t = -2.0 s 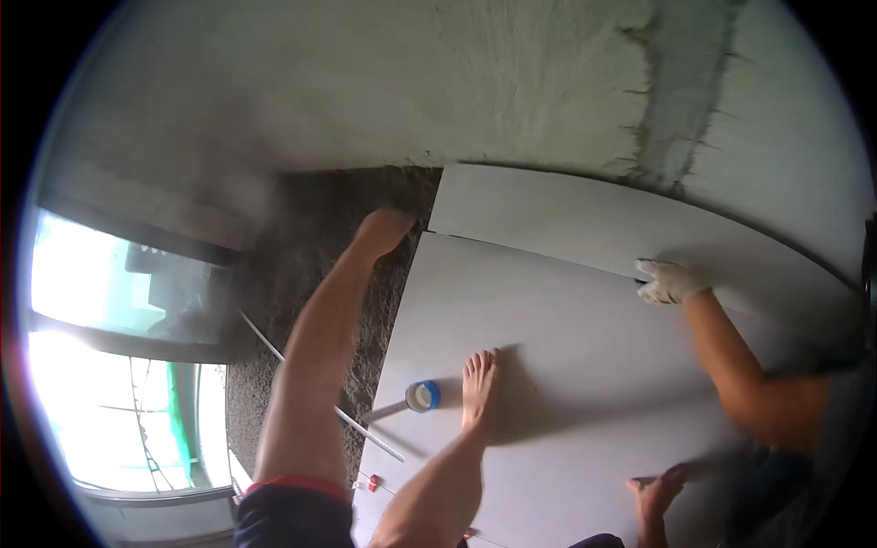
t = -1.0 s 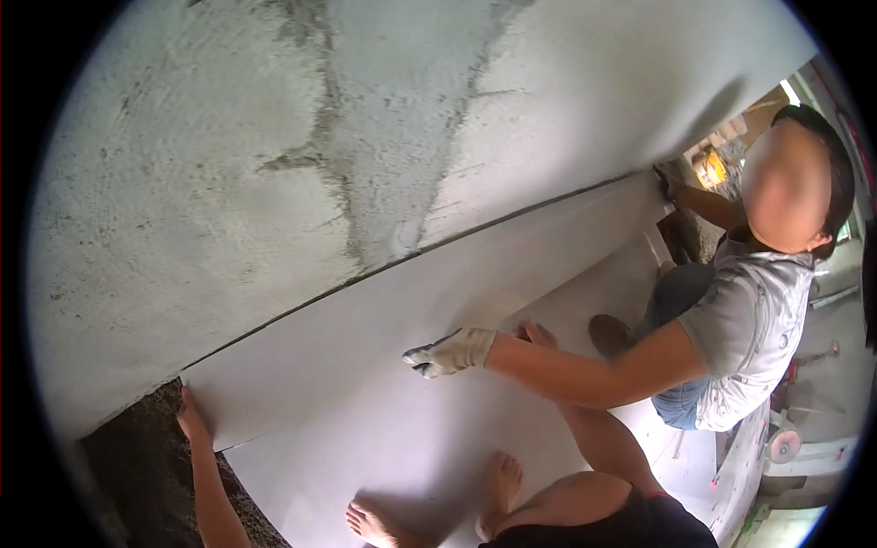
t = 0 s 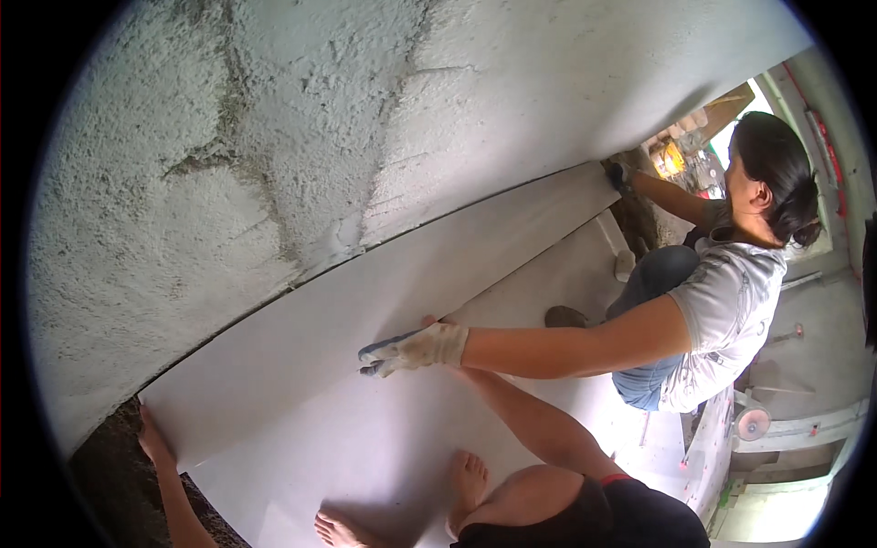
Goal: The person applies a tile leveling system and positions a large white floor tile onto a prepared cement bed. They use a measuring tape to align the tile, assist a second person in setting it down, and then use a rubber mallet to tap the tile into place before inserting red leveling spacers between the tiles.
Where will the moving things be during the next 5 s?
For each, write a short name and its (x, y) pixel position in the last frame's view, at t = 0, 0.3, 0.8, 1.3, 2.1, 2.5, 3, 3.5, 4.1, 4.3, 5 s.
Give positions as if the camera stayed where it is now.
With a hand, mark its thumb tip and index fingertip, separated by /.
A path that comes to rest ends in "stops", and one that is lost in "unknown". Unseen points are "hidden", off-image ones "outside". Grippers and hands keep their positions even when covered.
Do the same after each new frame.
long narrow white floor tile: (397, 290) (396, 291) (385, 295) (385, 297) (389, 296) (386, 299) (380, 301) (373, 305) (365, 310) (371, 303) (373, 302)
left hand: (140, 404)/(156, 410) (143, 403)/(158, 409) (136, 403)/(151, 415) (140, 410)/(155, 422) (142, 404)/(154, 420) (145, 406)/(157, 421) (146, 409)/(159, 430) (147, 403)/(159, 424) (189, 422)/(169, 430) (187, 415)/(169, 425) (183, 419)/(162, 419)
right hand: (409, 330)/(409, 334) (425, 332)/(426, 335) (421, 320)/(427, 336) (415, 326)/(424, 345) (422, 323)/(429, 341) (424, 324)/(430, 340) (421, 321)/(430, 338) (425, 318)/(434, 334) (435, 311)/(451, 328) (439, 310)/(455, 329) (420, 345)/(434, 358)

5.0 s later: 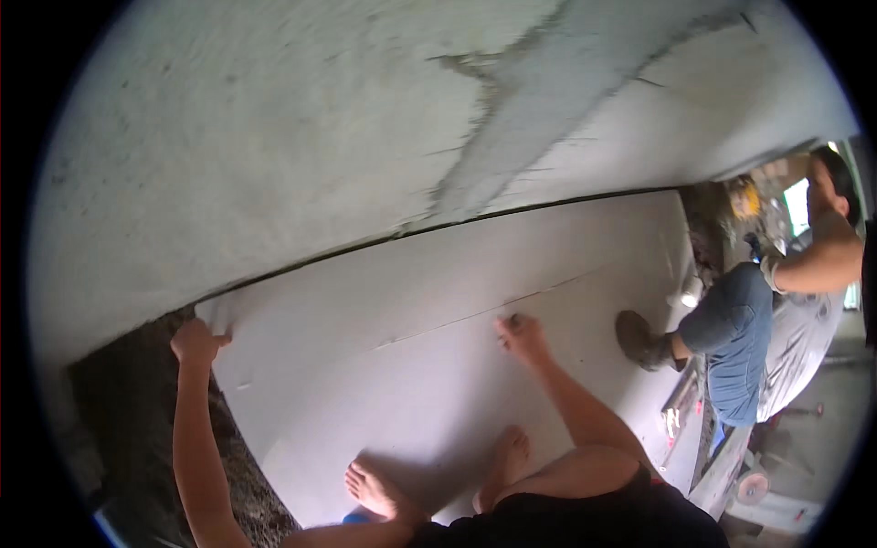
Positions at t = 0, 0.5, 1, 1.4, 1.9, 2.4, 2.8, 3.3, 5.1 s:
long narrow white floor tile: (459, 270) (474, 278) (459, 275) (439, 260) stops
white-headed rubber mallet: (692, 293) (692, 293) (692, 293) (692, 293) (692, 293) (692, 293) (681, 304) (676, 299) (356, 305)
left hand: (227, 339)/(203, 335) (360, 298)/(336, 264) (363, 292)/(338, 260) (355, 367)/(352, 345) (393, 358)/(398, 355) (310, 472)/(297, 460) (431, 512)/(409, 498) (344, 319)/(311, 295) (315, 336)/(271, 323)
right hand: (497, 321)/(507, 337) (516, 410)/(519, 417) (551, 407)/(549, 406) (593, 423)/(594, 428) (629, 424)/(632, 423) (661, 336)/(675, 328) (673, 319)/(676, 316) (663, 320)/(658, 306) (414, 315)/(396, 297)

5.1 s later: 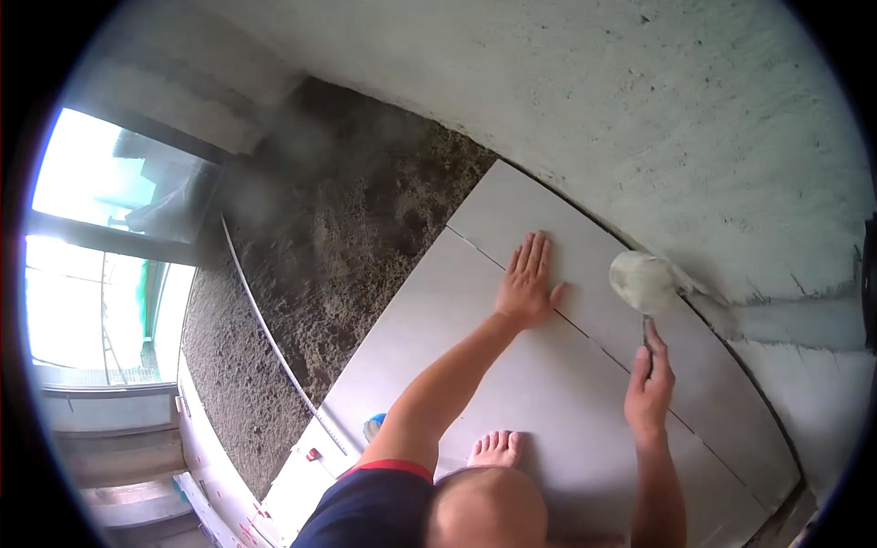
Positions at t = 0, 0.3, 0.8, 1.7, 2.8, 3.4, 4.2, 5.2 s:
white-headed rubber mallet: (645, 304) (617, 298) (618, 316) (616, 311) (636, 331) (739, 395) (782, 469) (800, 499)
right hand: (646, 353)/(648, 328) (627, 344)/(627, 318) (629, 359)/(627, 334) (635, 361)/(637, 337) (635, 362)/(639, 354) (709, 433)/(712, 407) (730, 473)/(750, 457) (773, 490)/(779, 484)

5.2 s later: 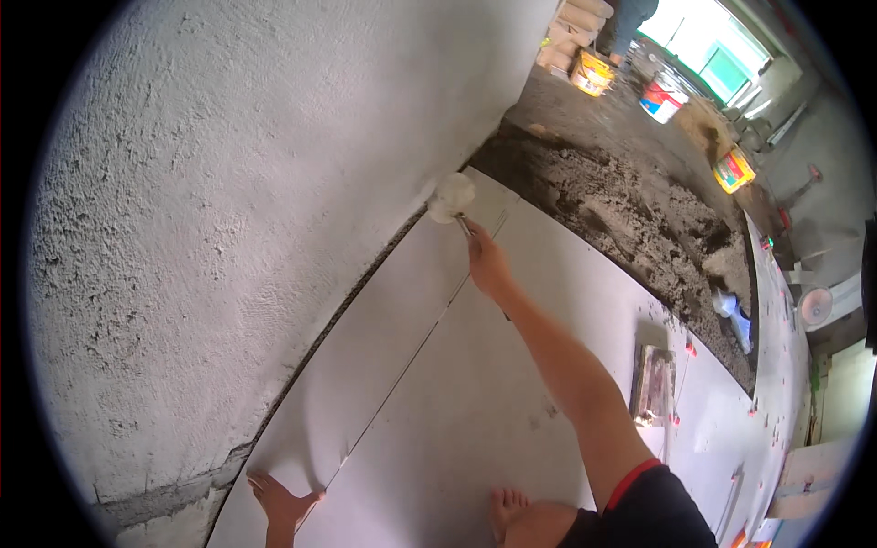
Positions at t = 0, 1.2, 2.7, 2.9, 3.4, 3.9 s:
white-headed rubber mallet: (458, 211) (392, 322) (460, 235) (433, 295) (290, 465) (264, 501)
right hand: (471, 242)/(466, 228) (423, 344)/(407, 329) (473, 258)/(465, 243) (462, 308)/(447, 293) (323, 475)/(301, 469) (290, 507)/(272, 498)

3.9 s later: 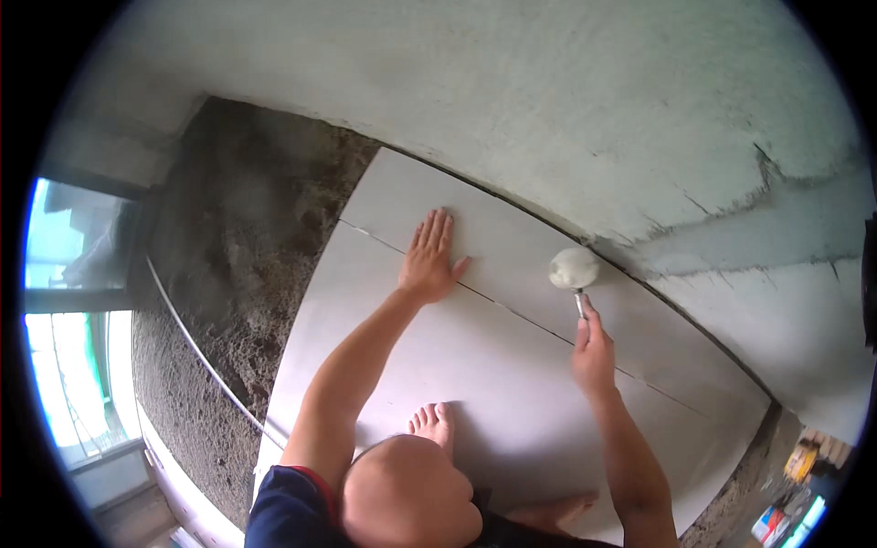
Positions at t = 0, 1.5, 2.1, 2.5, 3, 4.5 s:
white-headed rubber mallet: (577, 284) (482, 236) (499, 275) (509, 259) (486, 270) (668, 369)
left hand: (467, 258)/(448, 216) (455, 272)/(415, 236) (341, 210)/(343, 205) (341, 212)/(346, 211) (344, 214)/(348, 208) (502, 284)/(527, 239)
right hand: (585, 323)/(589, 299) (499, 274)/(498, 247) (514, 313)/(512, 286) (525, 308)/(523, 279) (511, 306)/(506, 281) (664, 401)/(668, 385)

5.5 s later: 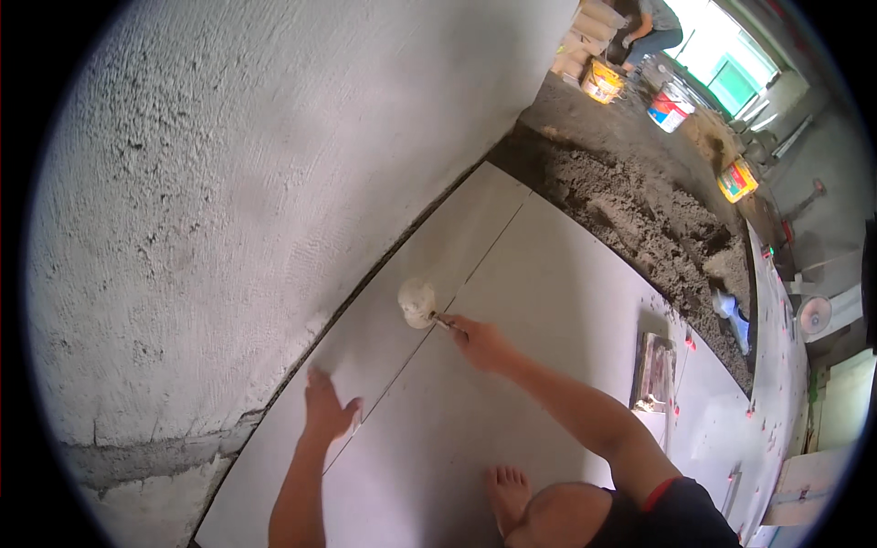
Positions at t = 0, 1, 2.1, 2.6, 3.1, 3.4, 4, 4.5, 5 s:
white-headed rubber mallet: (429, 312) (505, 215) (494, 213) (430, 262) (395, 345) (372, 358) (244, 516) (264, 501) (269, 499)
left hand: (360, 404)/(322, 373) (390, 385)/(358, 343) (388, 387)/(355, 344) (327, 433)/(292, 388) (295, 522)/(277, 501) (291, 544)/(262, 538) outside outside outside
right hand: (456, 329)/(445, 316) (506, 229)/(505, 221) (500, 227)/(496, 223) (462, 285)/(456, 275) (428, 349)/(410, 339) (406, 355)/(383, 349) (270, 519)/(254, 511) (285, 507)/(275, 496) (293, 506)/(280, 494)

